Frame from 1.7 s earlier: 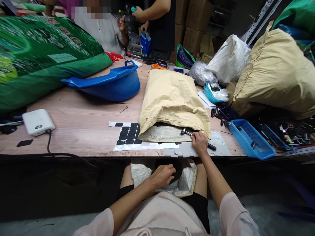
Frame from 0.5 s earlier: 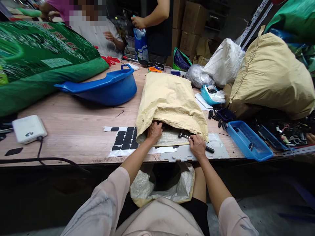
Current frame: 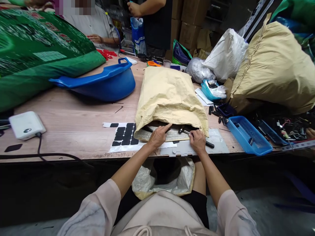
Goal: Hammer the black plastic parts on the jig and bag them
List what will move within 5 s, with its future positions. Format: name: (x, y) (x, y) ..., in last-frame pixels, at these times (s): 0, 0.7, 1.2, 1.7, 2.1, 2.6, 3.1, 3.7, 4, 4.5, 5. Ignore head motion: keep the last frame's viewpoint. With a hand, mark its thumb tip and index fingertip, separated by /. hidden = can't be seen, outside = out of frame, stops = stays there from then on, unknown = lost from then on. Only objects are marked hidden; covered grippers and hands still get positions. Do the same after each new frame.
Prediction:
small hammer with black grip: (196, 137) (196, 138) (188, 144) (183, 143) (194, 137) (194, 137) (194, 136) (193, 137) (193, 137) (195, 137) (188, 143)
black plastic part: (167, 130) (168, 135) (168, 135) (166, 134) (169, 135) (179, 164) hidden hidden hidden hidden hidden
black plastic part: (148, 129) (148, 129) (148, 129) (148, 129) (148, 129) (148, 129) (148, 129) (159, 130) (170, 135) (169, 135) (167, 134)
left hand: (165, 134)/(172, 124) (168, 137)/(169, 134) (170, 136)/(171, 134) (169, 137)/(170, 131) (169, 137)/(170, 135) (177, 165)/(178, 162) (172, 161)/(173, 163) (156, 133)/(161, 130) (169, 138)/(173, 132) (168, 136)/(169, 134) (169, 136)/(169, 134)
right hand: (190, 134)/(190, 134) (191, 133)/(189, 133) (183, 138)/(180, 138) (179, 138)/(176, 138) (188, 133)/(187, 133) (188, 134)/(188, 133) (188, 134)/(187, 133) (188, 134)/(187, 133) (188, 134)/(187, 133) (190, 133)/(188, 132) (183, 137)/(181, 137)

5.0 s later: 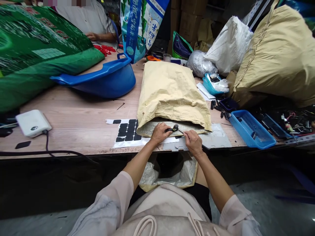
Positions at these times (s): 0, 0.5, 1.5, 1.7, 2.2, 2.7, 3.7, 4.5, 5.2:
small hammer with black grip: (190, 138) (189, 137) (197, 132) (197, 132) (200, 131) (199, 131) (195, 135) (189, 138) (197, 135)
black plastic part: (169, 130) (169, 130) (182, 166) hidden hidden hidden hidden hidden hidden
left hand: (171, 131)/(171, 129) (171, 132)/(171, 130) (179, 166)/(181, 164) (171, 171)/(173, 168) (175, 131)/(176, 128) (175, 120)/(174, 119) (174, 132)/(174, 130) (174, 133)/(174, 131) (172, 130)/(171, 130)
right hand: (186, 132)/(183, 132) (183, 131)/(181, 131) (191, 128)/(191, 128) (191, 128)/(191, 128) (194, 126)/(194, 125) (193, 126)/(193, 126) (190, 131)/(188, 130) (184, 133)/(182, 133) (190, 134)/(190, 134)

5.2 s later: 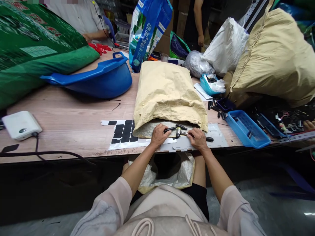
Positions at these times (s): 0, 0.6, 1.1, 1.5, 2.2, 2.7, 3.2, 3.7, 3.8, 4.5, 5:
small hammer with black grip: (194, 136) (194, 135) (194, 136) (194, 137) (196, 136) (193, 135) (188, 135) (197, 132) (196, 132) (195, 132) (203, 131)
black plastic part: (169, 129) (173, 166) hidden hidden hidden hidden hidden hidden hidden hidden hidden
black plastic part: (181, 127) (181, 127) (181, 127) (182, 127) (173, 129) (173, 129) (170, 127) (174, 129) (174, 129) hidden hidden
left hand: (170, 131)/(169, 131) (172, 167)/(172, 165) (175, 165)/(175, 167) (179, 126)/(182, 126) (172, 131)/(173, 128) (173, 130)/(174, 128) (172, 131)/(173, 123) (173, 131)/(173, 129) (173, 131)/(173, 129) (168, 167)/(170, 166) (182, 138)/(185, 136)
right hand: (188, 134)/(188, 134) (188, 134)/(188, 134) (188, 135)/(188, 134) (188, 137)/(188, 137) (190, 133)/(189, 133) (187, 131)/(184, 128) (182, 131)/(179, 129) (190, 128)/(188, 126) (189, 128)/(188, 127) (189, 129)/(188, 128) (198, 125)/(197, 123)

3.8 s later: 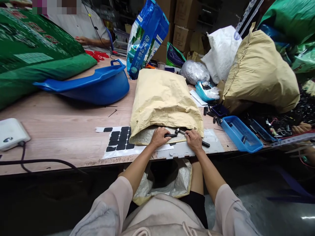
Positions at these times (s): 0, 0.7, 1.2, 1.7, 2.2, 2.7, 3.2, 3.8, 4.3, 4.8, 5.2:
small hammer with black grip: (192, 138) (192, 138) (199, 136) (199, 137) (197, 139) (191, 142) (187, 144) (195, 140) (194, 139) (193, 140) (193, 142)
black plastic part: hidden hidden hidden hidden (171, 135) (171, 136) (169, 136) (172, 137) (178, 172) hidden hidden
left hand: (169, 137)/(170, 135) (165, 175)/(167, 174) (179, 144)/(181, 142) (179, 132)/(180, 130) (171, 138)/(171, 135) (170, 138)/(171, 136) (171, 139)/(171, 136) (171, 139)/(172, 137) (175, 173)/(177, 170) (171, 177)/(172, 176) (170, 128)/(172, 126)
right hand: (186, 134)/(184, 132) (185, 134)/(185, 133) (194, 130)/(193, 129) (194, 131)/(193, 129) (190, 132)/(189, 130) (185, 137)/(183, 136) (181, 138)/(178, 137) (188, 135)/(187, 134) (188, 136)/(187, 135) (188, 136)/(187, 136) (187, 138)/(186, 138)

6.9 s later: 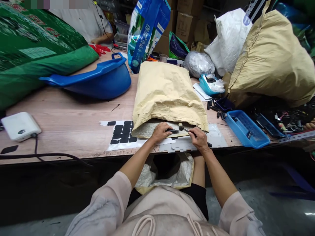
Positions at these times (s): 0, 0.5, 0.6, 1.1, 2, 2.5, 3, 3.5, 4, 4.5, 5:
black plastic part: hidden hidden hidden hidden hidden hidden hidden (167, 124) (170, 130) stops
left hand: (171, 132)/(173, 130) (171, 133)/(173, 130) (171, 133)/(173, 131) (171, 134)/(173, 132) (170, 174)/(172, 171) (171, 141)/(172, 142) (164, 115)/(165, 112) (168, 126)/(168, 124) (171, 132)/(171, 130) stops
right hand: (189, 132)/(187, 132) (185, 132)/(182, 131) (184, 132)/(180, 131) (188, 129)/(185, 128) (188, 130)/(187, 129) (188, 130)/(187, 129) (188, 131)/(187, 129) (188, 130)/(186, 130) (189, 130)/(187, 129) (186, 134)/(183, 133) (183, 131)/(180, 131)

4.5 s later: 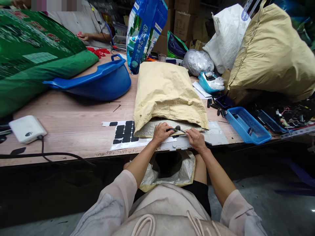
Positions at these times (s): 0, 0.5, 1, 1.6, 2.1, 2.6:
small hammer with black grip: (193, 137) (191, 134) (197, 131) stops
left hand: (173, 131)/(173, 129) (173, 132)/(173, 130) (174, 132)/(173, 130) (174, 170)/(174, 168) (179, 156)/(180, 156) (183, 120)/(184, 117)
right hand: (187, 132)/(184, 131) (184, 130)/(181, 130) (190, 129)/(189, 129) (189, 129)/(189, 128) (189, 129)/(188, 128) (197, 126)/(201, 118)

